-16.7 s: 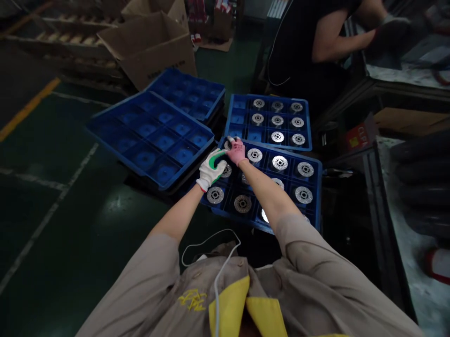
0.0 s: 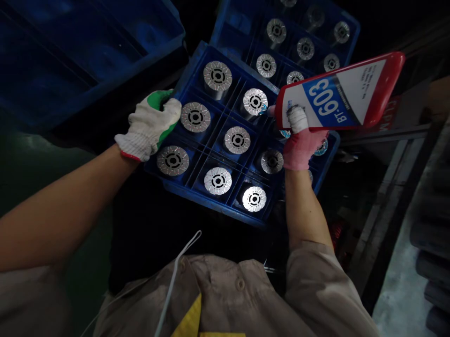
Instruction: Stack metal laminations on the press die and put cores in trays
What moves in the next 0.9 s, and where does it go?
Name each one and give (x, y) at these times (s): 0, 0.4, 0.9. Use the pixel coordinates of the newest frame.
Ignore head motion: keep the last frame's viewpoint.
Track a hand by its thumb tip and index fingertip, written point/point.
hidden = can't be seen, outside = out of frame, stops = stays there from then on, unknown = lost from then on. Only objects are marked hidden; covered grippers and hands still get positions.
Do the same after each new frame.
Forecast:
red BT-603 adhesive bottle: (337, 95) (331, 94) (325, 87)
right hand: (298, 102)/(313, 91) (296, 105)/(312, 92) (284, 94)/(293, 90)

